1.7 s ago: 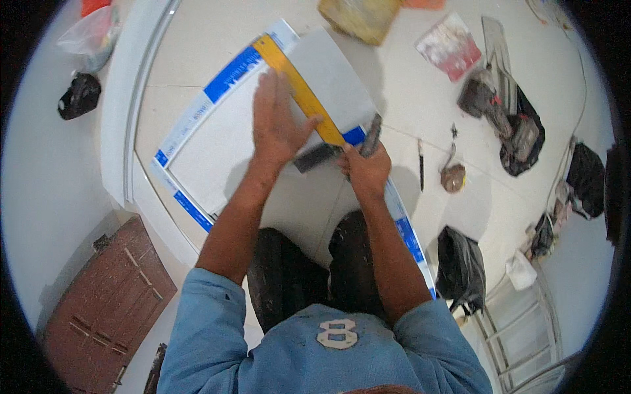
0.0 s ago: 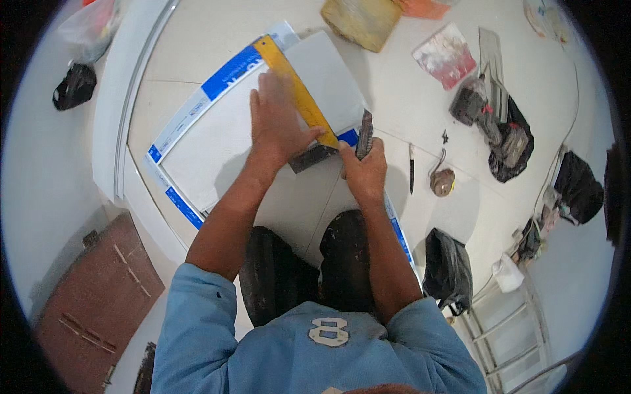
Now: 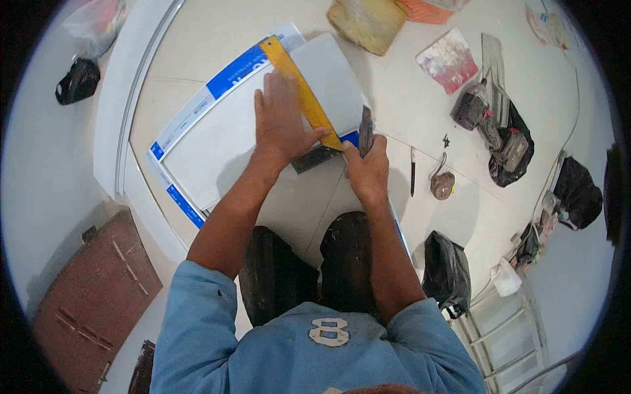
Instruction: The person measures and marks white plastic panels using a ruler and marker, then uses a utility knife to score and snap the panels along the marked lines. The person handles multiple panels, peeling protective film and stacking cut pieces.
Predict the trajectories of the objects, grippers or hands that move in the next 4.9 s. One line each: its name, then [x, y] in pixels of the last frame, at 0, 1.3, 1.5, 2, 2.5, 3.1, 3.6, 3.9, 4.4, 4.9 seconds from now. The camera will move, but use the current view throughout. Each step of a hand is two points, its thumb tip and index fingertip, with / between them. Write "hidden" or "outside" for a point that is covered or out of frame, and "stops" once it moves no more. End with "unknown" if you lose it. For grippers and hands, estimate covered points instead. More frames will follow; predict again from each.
yellow try square with black handle: [306, 99] [304, 89] [304, 87] [309, 91] [314, 93] [315, 96] [313, 96] [304, 98] [414, 102] [420, 136]
grey utility knife: [366, 132] [297, 67] [303, 74] [316, 98] [336, 128] [351, 147] [373, 143] [349, 128] [468, 137] hidden
shorter white plastic panel: [256, 123] [256, 123] [256, 123] [256, 123] [256, 123] [256, 123] [256, 123] [256, 123] [256, 119] [243, 138]
right hand: [348, 143]/[359, 140] [305, 83]/[317, 62] [312, 91]/[321, 73] [325, 117]/[334, 91] [344, 146]/[352, 119] [354, 162]/[363, 137] [359, 155]/[375, 141] [332, 141]/[347, 140] [446, 140]/[451, 139] [342, 99]/[339, 87]

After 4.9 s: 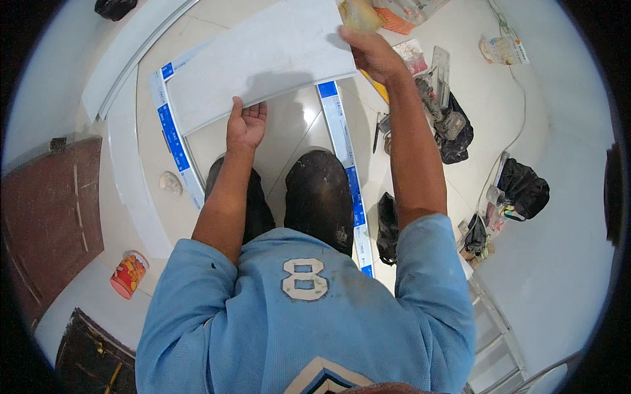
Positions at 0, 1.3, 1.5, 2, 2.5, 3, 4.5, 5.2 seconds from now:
shorter white plastic panel: [261, 59] [245, 63] [243, 64] [256, 66] [273, 61] [271, 97] [250, 87] [244, 80]
small white panel offcut: hidden hidden hidden [340, 33] [392, 54] [463, 99] [405, 143] [405, 143]
left hand: [233, 97]/[243, 94] [245, 87]/[257, 79] [245, 87]/[258, 79] [251, 87]/[258, 82] [220, 117]/[230, 107] [169, 147]/[167, 129] [197, 131]/[203, 129] [198, 138]/[204, 134]
right hand: [342, 36]/[335, 42] [317, 36]/[331, 29] [322, 26]/[326, 23] [347, 32]/[345, 27] [398, 39]/[371, 34] [456, 81]/[464, 77] [333, 45]/[332, 45] [313, 41]/[325, 41]

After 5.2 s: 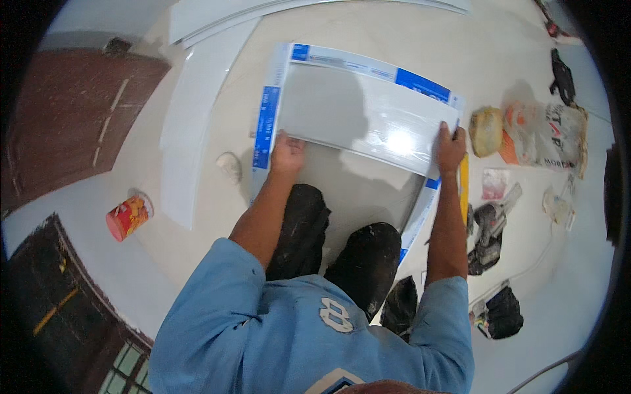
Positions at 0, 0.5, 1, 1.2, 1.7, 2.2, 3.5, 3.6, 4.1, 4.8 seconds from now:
left hand: [278, 132]/[286, 131] [277, 129]/[288, 125] [288, 132]/[299, 130] [291, 132]/[300, 131] [289, 131]/[298, 131] [292, 131]/[300, 135] [282, 129]/[287, 131] [282, 129]/[287, 132] [278, 129]/[284, 128] [277, 134]/[284, 138]
right hand: [443, 124]/[450, 129] [436, 132]/[447, 128] [438, 137]/[445, 128] [438, 139]/[446, 130] [429, 141]/[438, 131] [430, 146]/[437, 134] [425, 152]/[432, 141] [425, 153]/[432, 142] [437, 152]/[437, 135] [448, 153]/[453, 143]

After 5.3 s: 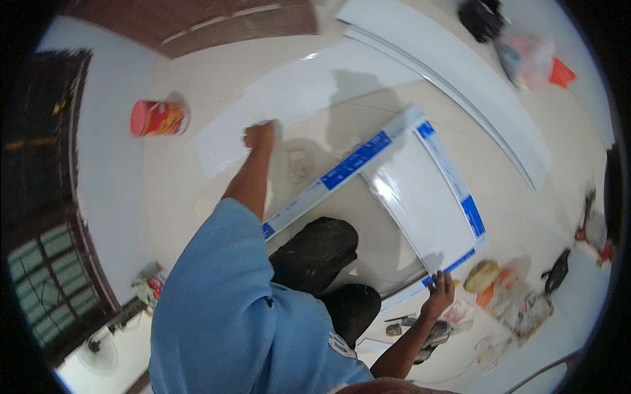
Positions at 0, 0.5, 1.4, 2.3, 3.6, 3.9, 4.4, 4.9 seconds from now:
longer white plastic panel with film: [315, 84] [324, 77] [269, 121] [401, 269] [363, 317] [360, 318] [351, 305] [345, 321]
left hand: [274, 122]/[253, 127] [263, 106]/[263, 108] [118, 175]/[127, 154] [332, 159]/[337, 158] [377, 299]/[402, 297] [383, 301]/[390, 292] [382, 330]/[381, 323] [368, 346]/[370, 333]
right hand: [443, 277]/[446, 271] [436, 301]/[440, 293] [426, 344]/[436, 326] [430, 340]/[423, 332] [401, 371]/[395, 359] [395, 371]/[395, 361] [406, 374]/[405, 366] [405, 393]/[405, 385]

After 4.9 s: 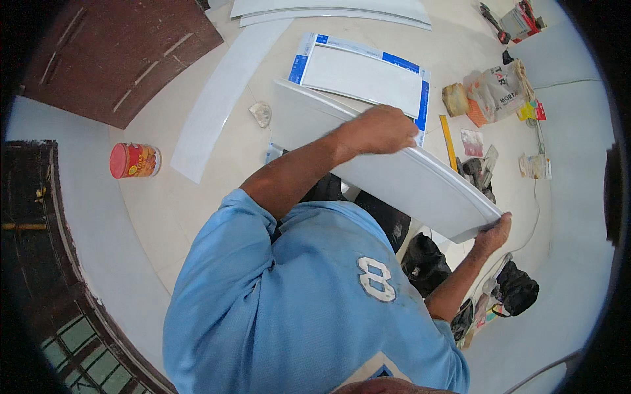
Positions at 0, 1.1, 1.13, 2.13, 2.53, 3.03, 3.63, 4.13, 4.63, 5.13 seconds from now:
longer white plastic panel with film: [380, 165] [410, 37] [409, 36] [434, 114] [420, 158] [387, 146] [374, 150] [371, 146] [373, 157] [373, 152]
left hand: [410, 144]/[401, 138] outside [363, 3]/outside [350, 69]/[358, 66] [337, 125]/[338, 125] [302, 150]/[309, 150] [289, 159]/[296, 160] [289, 156]/[295, 156] [286, 158]/[292, 162] [285, 152]/[292, 158]
right hand: [507, 215]/[499, 212] [478, 169]/[477, 170] [474, 172]/[470, 172] [505, 215]/[499, 213] [497, 207]/[491, 216] [469, 168]/[467, 179] [457, 162]/[455, 171] [457, 160]/[454, 171] [452, 171]/[450, 181] [449, 168]/[446, 178]

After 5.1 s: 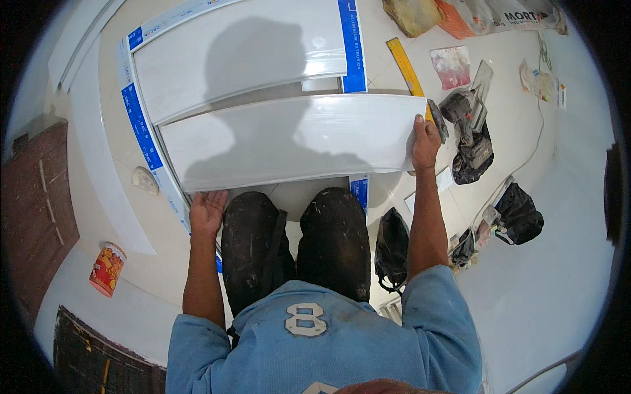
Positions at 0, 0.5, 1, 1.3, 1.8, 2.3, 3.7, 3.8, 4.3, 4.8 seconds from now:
longer white plastic panel with film: [294, 138] [294, 133] [294, 126] [298, 122] [308, 128] [315, 126] [311, 117] [314, 116] [309, 119] [307, 137]
left hand: [196, 189]/[209, 184] [198, 186]/[208, 180] [198, 184]/[209, 179] [200, 185]/[210, 178] [204, 183]/[216, 175] [205, 179]/[211, 174] [200, 185]/[202, 176] [206, 178]/[207, 171] [214, 179]/[219, 174] [221, 92]/[230, 90]
right hand: [419, 117]/[416, 132] [417, 111]/[417, 119] [419, 100]/[415, 112] [419, 96]/[418, 111] [441, 122]/[434, 128] [456, 153]/[448, 153] [470, 142]/[463, 144] [465, 139]/[459, 144] [435, 117]/[432, 129] [427, 128]/[423, 138]

